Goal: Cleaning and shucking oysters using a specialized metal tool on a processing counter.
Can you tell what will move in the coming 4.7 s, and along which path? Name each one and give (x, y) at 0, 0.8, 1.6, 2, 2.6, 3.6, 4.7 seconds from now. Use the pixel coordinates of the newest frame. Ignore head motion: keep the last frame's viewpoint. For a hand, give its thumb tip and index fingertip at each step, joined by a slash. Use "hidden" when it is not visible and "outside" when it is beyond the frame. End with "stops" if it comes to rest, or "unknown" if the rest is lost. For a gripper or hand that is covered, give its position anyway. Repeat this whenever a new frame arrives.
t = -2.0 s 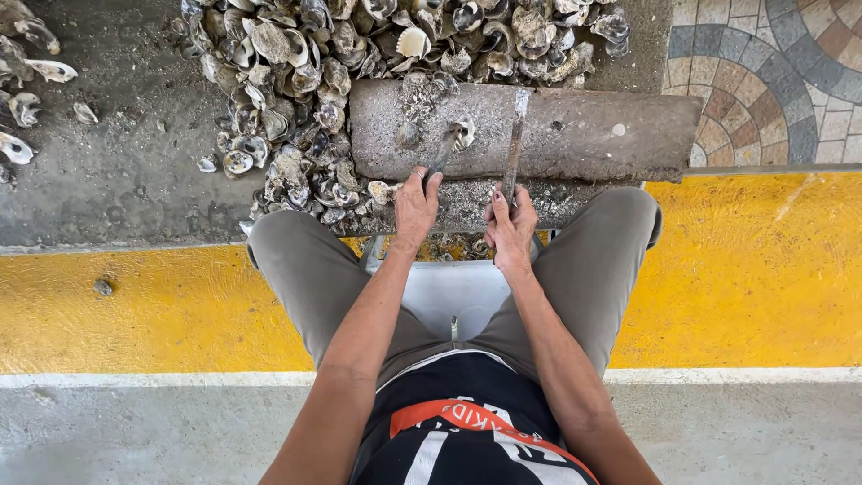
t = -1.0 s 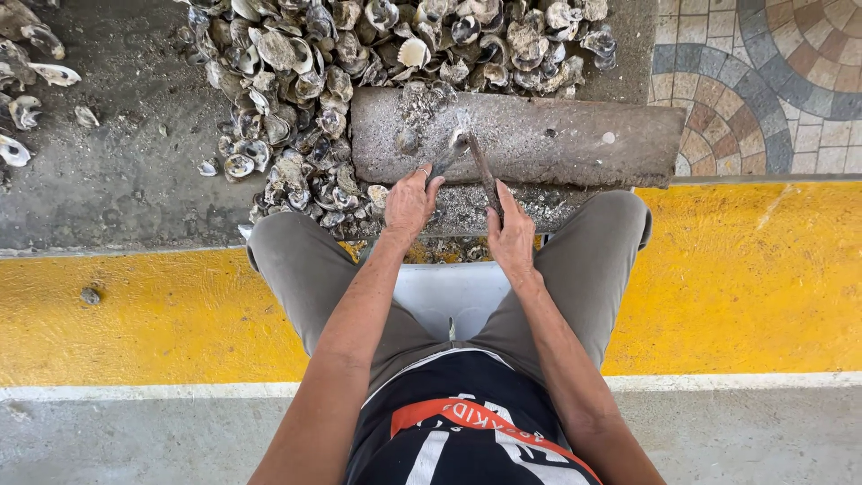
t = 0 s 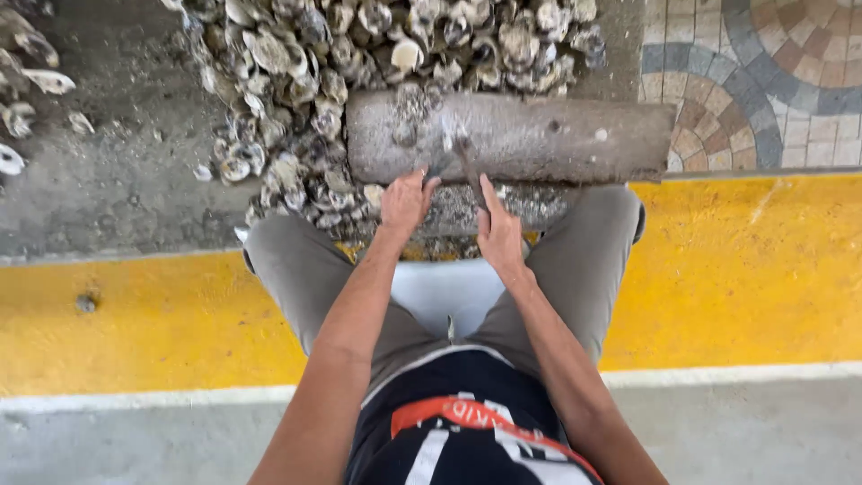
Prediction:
long flat metal bar: (473, 172) (457, 175) (506, 154) (501, 156) (482, 175) (477, 166) (498, 146)
short gray-handled metal pick: (436, 164) (451, 205) (487, 205) (484, 206) (472, 211) (468, 210) (477, 194)
small round oyster shell: (454, 141) (433, 151) (436, 149) (420, 137) (400, 168) hidden hidden
left hand: (437, 174)/(425, 160) (418, 147)/(420, 153) (434, 151)/(429, 146) (411, 142)/(406, 143) (392, 164)/(389, 177) (285, 67)/(291, 22) (419, 131)/(418, 136)
right hand: (481, 209)/(485, 176) (450, 211)/(456, 194) (488, 202)/(494, 196) (484, 203)/(491, 196) (469, 206)/(477, 208) (465, 204)/(471, 202) (480, 192)/(484, 190)

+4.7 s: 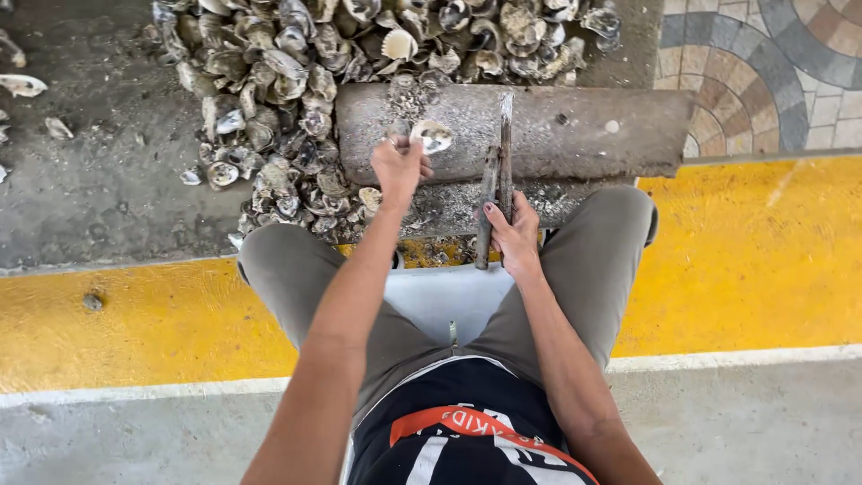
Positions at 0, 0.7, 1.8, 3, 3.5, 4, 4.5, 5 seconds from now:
long flat metal bar: (506, 155) (490, 177) (496, 177) (486, 180) (508, 146) (483, 151) (503, 143) (492, 144)
short gray-handled metal pick: (486, 206) (471, 194) (445, 153) (445, 147) (446, 144) (441, 142) (439, 141) (441, 134)
oblong white oyster shell: (431, 136) (477, 170) stops
left hand: (422, 140)/(422, 145) (467, 216)/(472, 213) (440, 168)/(432, 163) (441, 167)/(430, 157) (442, 162)/(430, 146) stops
right hand: (489, 204)/(493, 201) (478, 215)/(484, 204) (492, 216)/(486, 212) (486, 221)/(480, 218) (516, 204)/(516, 181) (500, 200)/(509, 162) (519, 186)/(530, 152) (503, 189)/(511, 155)

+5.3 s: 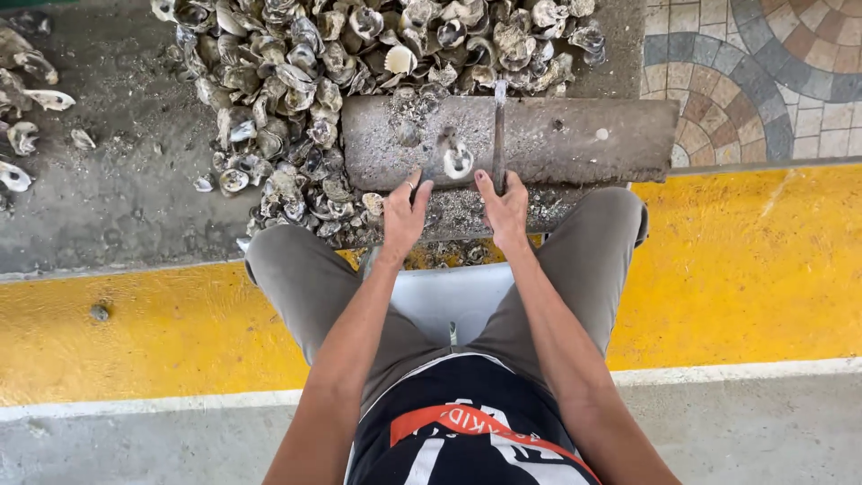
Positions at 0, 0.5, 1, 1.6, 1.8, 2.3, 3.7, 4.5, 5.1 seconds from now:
long flat metal bar: (498, 135) (486, 136) (465, 146) (446, 174) (464, 177) (485, 176) (453, 130) (444, 127) (431, 125)
short gray-handled metal pick: (431, 164) (421, 172) (400, 180) (361, 157) (392, 146) (386, 155) (404, 181) (405, 191) (403, 184)
oblong white oyster shell: (458, 162) (462, 184) (445, 187) (390, 182) (417, 162) (423, 157) (435, 168) stops
left hand: (427, 183)/(417, 169) (424, 195)/(424, 178) (410, 202)/(393, 191) (385, 178)/(364, 170) (408, 165)/(391, 155) (387, 173)/(385, 170) (404, 197)/(393, 191) (407, 206)/(396, 200) (406, 200)/(394, 192)
right hand: (480, 174)/(485, 180) (475, 187)/(479, 179) (458, 193)/(466, 184) (446, 212)/(447, 205) (460, 216)/(464, 208) (475, 215)/(478, 210) (459, 178)/(470, 161) (450, 177)/(466, 155) (455, 171)/(457, 156)

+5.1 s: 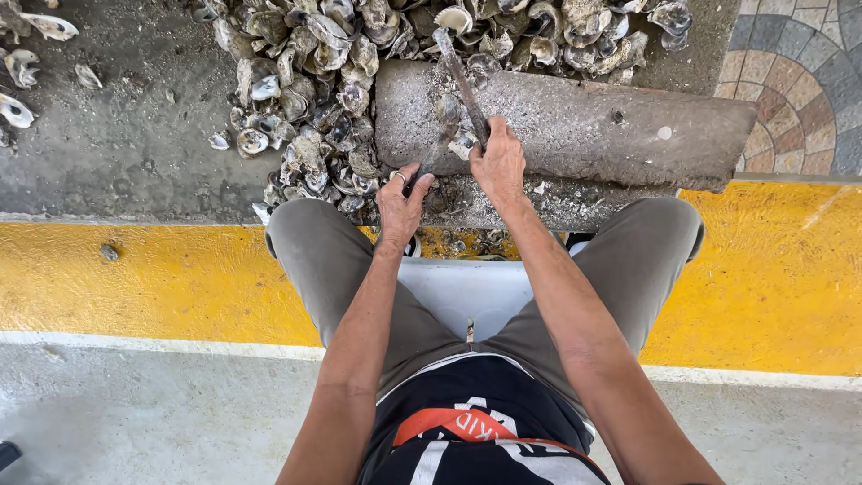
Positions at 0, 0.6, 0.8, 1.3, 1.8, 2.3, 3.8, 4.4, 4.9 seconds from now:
long flat metal bar: (465, 92) (461, 96) (466, 113) (473, 149) (472, 174) (474, 171) (474, 91) stops
short gray-handled metal pick: (428, 158) (427, 158) (426, 158) (428, 157) (428, 160) (430, 160) (432, 151) (431, 152) (411, 152)
right hand: (484, 146)/(488, 130) (469, 151)/(487, 140) (488, 169)/(491, 153) (499, 205)/(504, 172) (497, 215)/(496, 184) (500, 215)/(497, 185) (482, 139)/(493, 120) (477, 138)/(485, 130) (474, 141)/(484, 133)

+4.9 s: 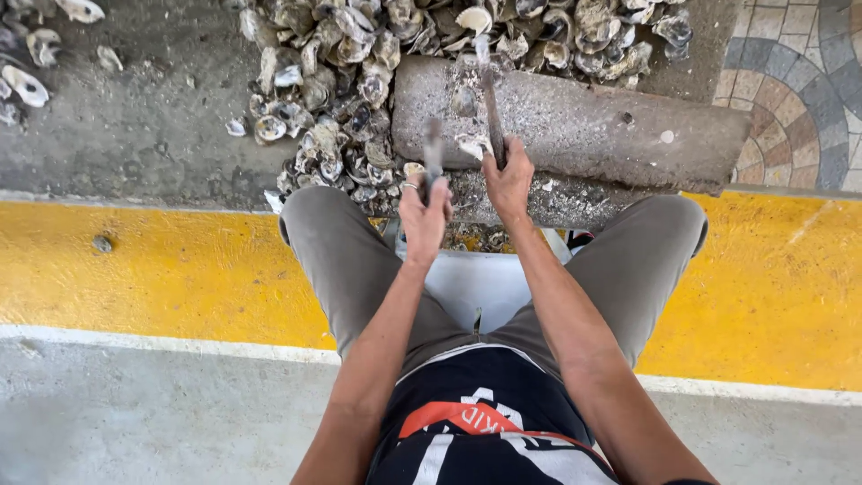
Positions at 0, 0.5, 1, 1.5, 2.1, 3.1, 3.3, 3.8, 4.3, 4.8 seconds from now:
long flat metal bar: (492, 105) (481, 121) (485, 123) (461, 165) (481, 161) (477, 170) (492, 195) (541, 155) (573, 123) (575, 116)
short gray-handled metal pick: (434, 159) (409, 161) (402, 160) (434, 157) (416, 160) (405, 149) (185, 89) (354, 8) outside outside
oblong white oyster shell: (473, 145) (460, 165) (463, 162) (461, 173) (467, 174) (449, 181) (252, 94) (52, 39) stops
left hand: (443, 180)/(441, 182) (442, 179)/(435, 168) (436, 178)/(428, 174) (471, 190)/(456, 175) (452, 181)/(448, 176) (424, 174)/(420, 174) (150, 94)/(172, 82) (367, 31)/(349, 34) outside outside
right hand: (491, 153)/(501, 147) (473, 175)/(476, 180) (475, 171)/(472, 177) (472, 186)/(465, 198) (477, 185)/(474, 191) (460, 213)/(466, 212) (478, 228)/(485, 225) (545, 194)/(551, 180) (596, 179)/(589, 132) (598, 158)/(591, 122)

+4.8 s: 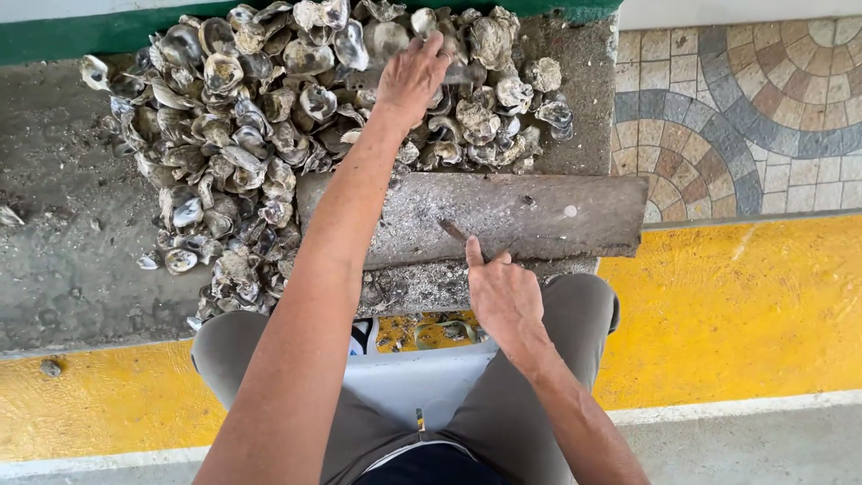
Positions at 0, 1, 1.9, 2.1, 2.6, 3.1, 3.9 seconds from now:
long flat metal bar: (458, 234) (460, 254) (458, 261) (463, 281) (407, 295) (412, 310) (411, 296)
short gray-handled metal pick: (453, 73) (358, 264) (370, 266) (374, 266) (376, 272) (376, 263) (354, 303)
rounded pale oyster shell: (426, 24) (396, 238) (396, 238) (396, 238) (396, 238) (396, 238) (369, 246)
left hand: (421, 71)/(437, 57) (357, 273)/(365, 285) (373, 276)/(361, 265) (376, 278)/(363, 265) (381, 283)/(369, 269) (379, 275)/(365, 264) (342, 281)/(368, 282)
right hand: (488, 273)/(476, 236) (485, 307)/(481, 257) (480, 302)/(480, 267) (474, 308)/(472, 277) (432, 329)/(424, 300) (430, 335)/(424, 309) (425, 326)/(423, 303)

